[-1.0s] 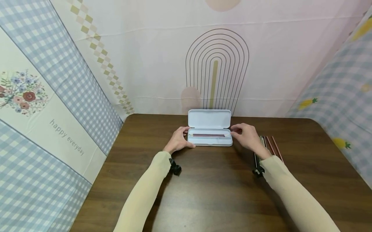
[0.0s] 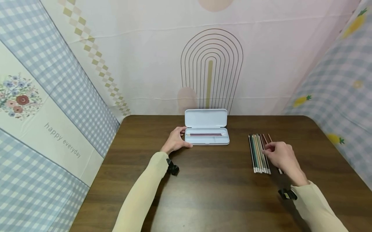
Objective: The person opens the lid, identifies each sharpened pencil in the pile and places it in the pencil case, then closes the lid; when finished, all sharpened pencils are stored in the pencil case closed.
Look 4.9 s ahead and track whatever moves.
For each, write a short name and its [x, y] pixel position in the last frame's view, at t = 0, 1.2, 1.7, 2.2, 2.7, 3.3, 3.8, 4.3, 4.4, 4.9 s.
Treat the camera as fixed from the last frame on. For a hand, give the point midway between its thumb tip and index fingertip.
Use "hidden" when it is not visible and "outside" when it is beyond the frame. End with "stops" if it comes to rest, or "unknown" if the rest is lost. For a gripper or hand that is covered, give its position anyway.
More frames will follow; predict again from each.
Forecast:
yellow pencil: [262, 151] [262, 151] [262, 151] [263, 150] [261, 142] [242, 138] [222, 135] [211, 132] [210, 131] [205, 133]
right hand: [264, 150] [268, 164] [269, 167] [271, 166] [269, 157] [255, 145] [237, 138] [226, 132] [224, 132] [219, 132]

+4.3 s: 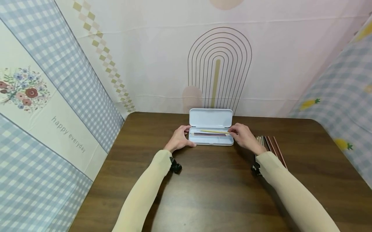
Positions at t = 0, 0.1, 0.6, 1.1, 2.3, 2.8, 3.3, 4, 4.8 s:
right hand: [230, 133] [229, 132] [223, 132] [222, 133] [227, 129] [245, 133] [261, 153] [268, 168] [270, 169]

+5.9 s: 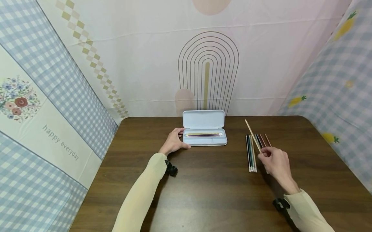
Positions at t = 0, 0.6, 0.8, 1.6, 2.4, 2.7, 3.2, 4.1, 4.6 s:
yellow pencil: [254, 138] [234, 135] [225, 138] [206, 130] [202, 132] stops
right hand: [262, 154] [248, 143] [242, 140] [222, 128] [217, 131] [218, 131] [219, 130] [235, 139] [248, 151]

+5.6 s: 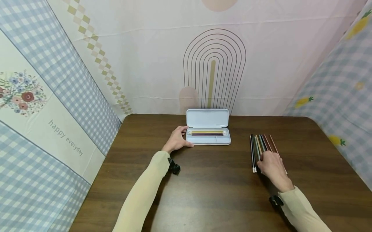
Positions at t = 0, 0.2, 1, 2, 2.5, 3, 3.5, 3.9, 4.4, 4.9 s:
pale green pencil: [257, 150] [257, 150] [254, 144] [220, 130] [207, 132] stops
right hand: [263, 165] [263, 165] [260, 159] [234, 135] [222, 133] [219, 132] [218, 133] [220, 130] [235, 132] [249, 151]

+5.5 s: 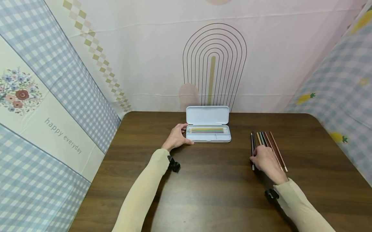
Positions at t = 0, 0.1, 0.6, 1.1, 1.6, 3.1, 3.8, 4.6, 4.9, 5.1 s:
dark gray pencil: [255, 148] [254, 148] [253, 149] [252, 147] [244, 135] [206, 129] stops
right hand: [254, 159] [254, 159] [255, 160] [254, 159] [251, 148] [220, 129] [218, 128] [224, 120] [231, 117] [231, 115]

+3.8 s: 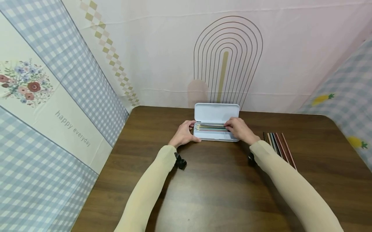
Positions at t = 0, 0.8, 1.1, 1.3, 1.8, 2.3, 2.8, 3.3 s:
white hinged pencil case: [217, 122] [217, 122] [217, 122] [217, 122] [215, 124] [215, 131] stops
left hand: [200, 131] [200, 131] [200, 130] [199, 127] [194, 115] [197, 121] [199, 126] [200, 129]
right hand: [227, 127] [233, 119] [241, 116] [241, 113] [238, 110] [233, 127] [231, 133] [232, 135]

